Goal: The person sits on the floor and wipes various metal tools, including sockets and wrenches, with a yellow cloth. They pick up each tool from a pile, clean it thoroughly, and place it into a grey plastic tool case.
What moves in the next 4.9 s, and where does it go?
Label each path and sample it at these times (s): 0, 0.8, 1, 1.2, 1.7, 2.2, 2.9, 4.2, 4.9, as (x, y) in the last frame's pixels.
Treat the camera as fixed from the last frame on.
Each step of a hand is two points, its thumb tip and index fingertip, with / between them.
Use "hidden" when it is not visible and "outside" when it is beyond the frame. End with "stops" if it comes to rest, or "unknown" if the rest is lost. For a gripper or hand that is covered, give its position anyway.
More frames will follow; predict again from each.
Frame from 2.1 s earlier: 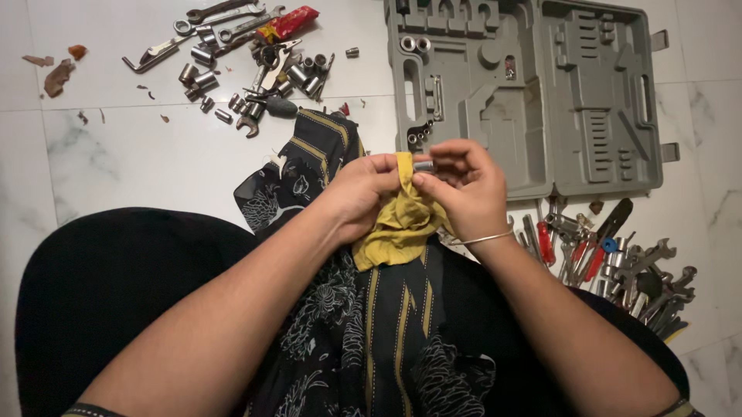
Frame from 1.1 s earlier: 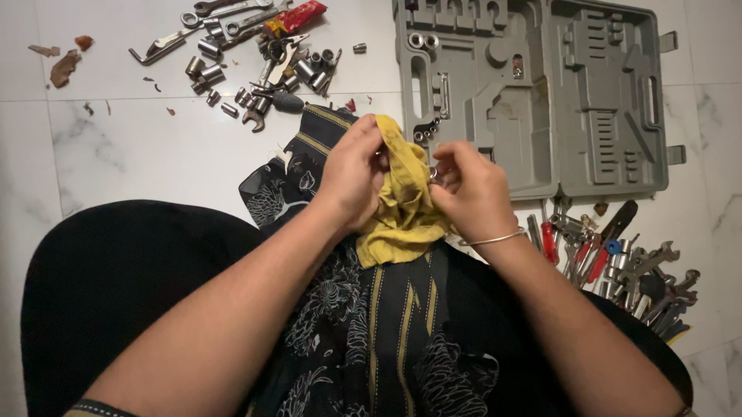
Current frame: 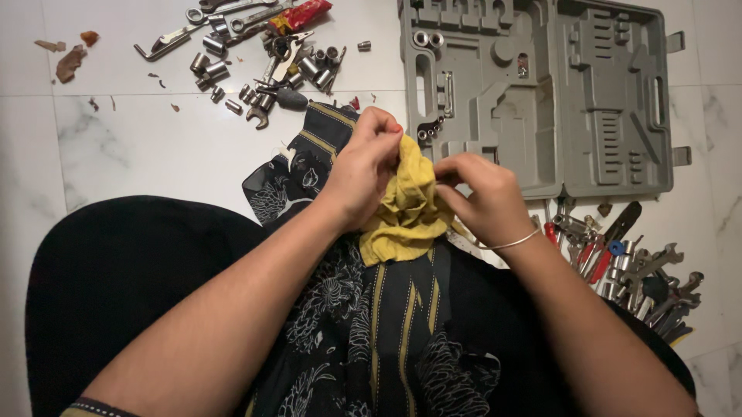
yellow cloth: (405, 211) (408, 219) (406, 208) (406, 206) (404, 213) (404, 212) (396, 205) (390, 205) (391, 225)
small chrome socket: (438, 170) (438, 169) (448, 165) (453, 157) (436, 171) (461, 133) (442, 116) (433, 142) (425, 147)
left hand: (395, 134)/(394, 132) (422, 157)/(407, 144) (401, 162)/(381, 134) (388, 157)/(372, 136) (401, 159)/(411, 144) (406, 170)/(405, 168) (387, 149)/(384, 159) (368, 143)/(363, 163) (387, 193)/(377, 197)
right hand: (436, 188)/(438, 172) (447, 158)/(440, 162) (458, 149)/(453, 151) (465, 149)/(458, 147) (433, 173)/(428, 157) (462, 137)/(464, 130) (455, 127)/(454, 122) (438, 147)/(443, 140) (425, 153)/(440, 144)

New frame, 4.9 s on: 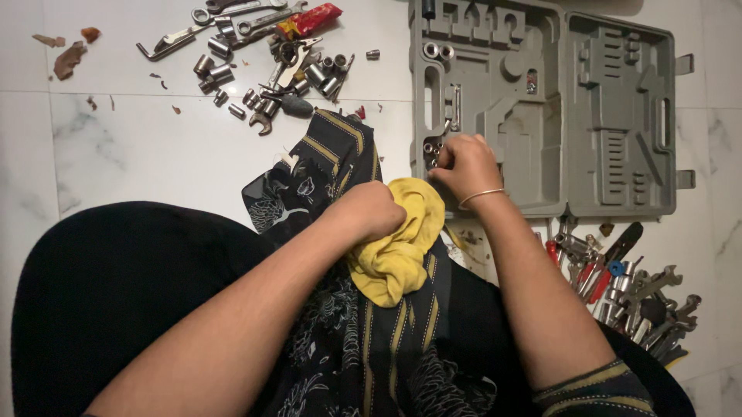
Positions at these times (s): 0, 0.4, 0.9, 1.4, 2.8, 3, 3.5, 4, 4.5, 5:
yellow cloth: (397, 246) (396, 245) (395, 246) (396, 245) (381, 238) (376, 235) (375, 219) (404, 217) (413, 216) (402, 232)
short chrome socket: (340, 61) (340, 61) (340, 61) (340, 61) (340, 61) (340, 61) (337, 71) (470, 163) (466, 183) (429, 159)
left hand: (394, 213)/(383, 216) (393, 212)/(382, 216) (393, 213)/(383, 216) (393, 212)/(383, 215) (382, 183)/(370, 172) (380, 163)/(374, 168) (355, 123)/(356, 138) (404, 144)/(417, 146) (402, 172)/(405, 151) (437, 178)/(436, 165)
right hand: (434, 172)/(449, 164) (457, 151)/(458, 146) (441, 154)/(440, 150) (448, 153)/(440, 153) (365, 63)/(358, 48) (333, 61)/(329, 49) (329, 66)/(323, 56) (483, 162)/(469, 148) (485, 189)/(469, 177) (464, 185)/(453, 190)

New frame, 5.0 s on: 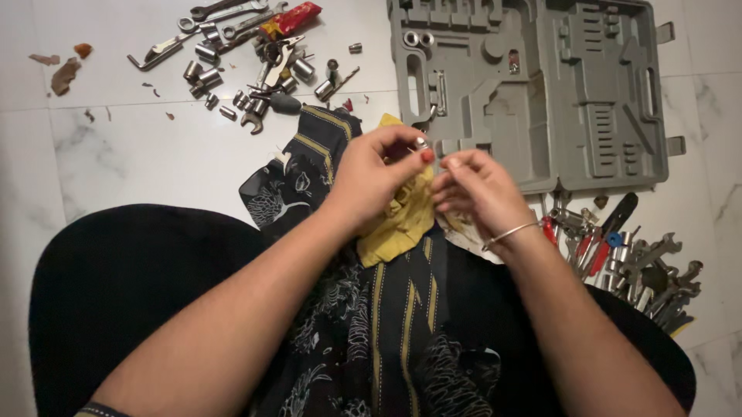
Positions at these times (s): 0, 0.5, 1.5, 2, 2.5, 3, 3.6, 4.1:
yellow cloth: (399, 214) (414, 192) (422, 171) (422, 182) (432, 183) (412, 182) (434, 183) (431, 191)
short chrome socket: (421, 144) (404, 139) (423, 167) (428, 163) (428, 148) (416, 142) (402, 136) (411, 142)
left hand: (428, 157)/(426, 145) (395, 135)/(406, 136) (426, 178)/(424, 163) (425, 172)/(437, 151) (427, 148)/(433, 138) (408, 151)/(417, 147) (389, 130)/(402, 135) (398, 135)/(414, 137)
right hand: (457, 164)/(446, 170) (458, 172)/(448, 178) (441, 171)/(439, 171) (445, 176)/(424, 165) (450, 186)/(433, 169) (432, 188)/(418, 172) (499, 150)/(469, 140) (472, 162)/(458, 143)

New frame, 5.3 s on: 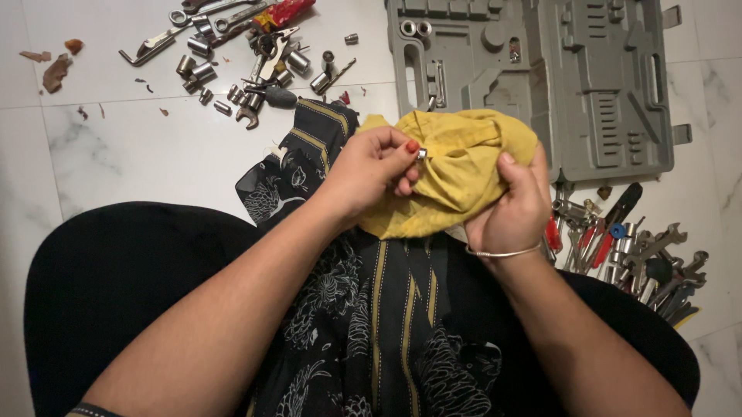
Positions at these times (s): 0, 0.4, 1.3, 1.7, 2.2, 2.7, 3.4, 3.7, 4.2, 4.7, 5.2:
yellow cloth: (454, 171) (451, 175) (450, 181) (418, 194) (385, 211) (381, 235) stops
short chrome socket: (420, 153) (419, 151) (418, 146) (405, 135) (390, 121) (412, 167) (424, 141) (418, 137) stops
left hand: (415, 144)/(417, 153) (423, 161)/(421, 166) (416, 145)/(424, 144) (424, 153)/(419, 171) (380, 117)/(386, 113) (401, 158)/(408, 169) (390, 153)/(397, 163) (392, 153)/(399, 165) (394, 157)/(396, 171) stops
right hand: (506, 159)/(500, 125) (491, 168)/(482, 127) (506, 143)/(469, 127) (430, 177)/(434, 156) (360, 261)/(372, 260) (419, 181)/(426, 150) (420, 147)/(431, 131) (414, 145)/(420, 125) (412, 142)/(419, 127) (420, 149)/(427, 118) (418, 142)/(420, 118)

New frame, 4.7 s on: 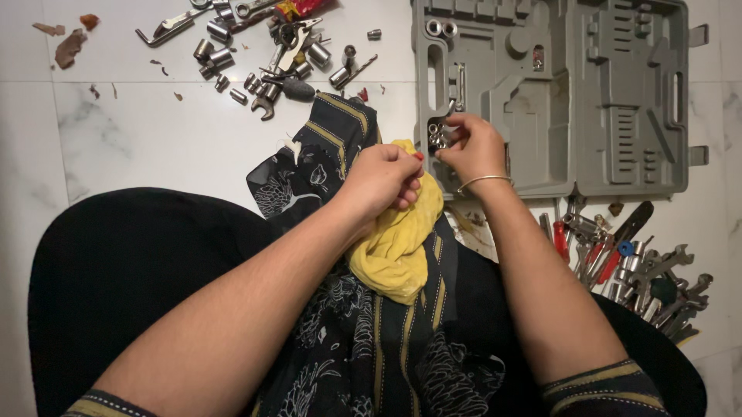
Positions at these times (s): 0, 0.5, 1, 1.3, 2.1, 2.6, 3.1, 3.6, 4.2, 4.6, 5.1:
slim chrome socket: (350, 51) (350, 51) (350, 51) (350, 51) (350, 51) (350, 51) (350, 51) (374, 59) (467, 184) (446, 185) (457, 178)
left hand: (419, 161)/(416, 175) (419, 162)/(414, 175) (418, 163)/(414, 174) (418, 162)/(414, 174) (417, 160)/(415, 173) (416, 157)/(411, 171) (396, 132)/(394, 150) (367, 114)/(367, 126) (392, 166)/(384, 161) (415, 165)/(398, 160) (390, 207)/(393, 205)
right hand: (439, 154)/(448, 123) (436, 147)/(441, 123) (436, 146)/(444, 121) (440, 146)/(449, 118) (433, 148)/(445, 139) (438, 151)/(450, 124) (350, 70)/(358, 53) (375, 62)/(379, 60) (474, 190)/(471, 183) (455, 192)/(454, 182) (471, 183)/(470, 175)

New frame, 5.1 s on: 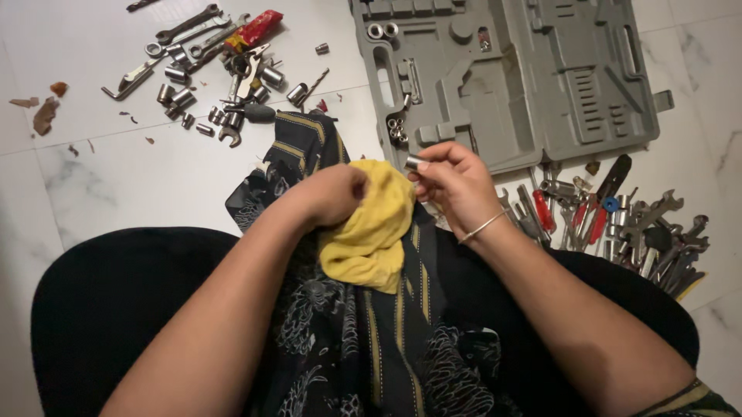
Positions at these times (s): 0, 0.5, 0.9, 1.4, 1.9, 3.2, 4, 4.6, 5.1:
yellow cloth: (369, 227) (391, 193) (390, 193) (388, 190) (384, 189) (386, 189) (388, 196) (393, 193) (403, 188)
slim chrome socket: (414, 163) (416, 164) (419, 164) (416, 160) (413, 163) (442, 151) (430, 152) (420, 153) (433, 145)
left hand: (356, 203)/(360, 201) (382, 154)/(397, 152) (381, 172)/(388, 148) (381, 173)/(389, 141) (382, 171)/(391, 148) (378, 153)/(389, 142) (391, 175)/(395, 158) (391, 174)/(397, 152) (393, 185)/(404, 156)
right hand: (424, 164)/(422, 157) (432, 157)/(431, 152) (417, 169)/(419, 163) (420, 166)/(418, 155) (415, 174)/(418, 157) (454, 143)/(460, 150) (409, 178)/(413, 159) (421, 161)/(427, 150) (441, 145)/(434, 165)

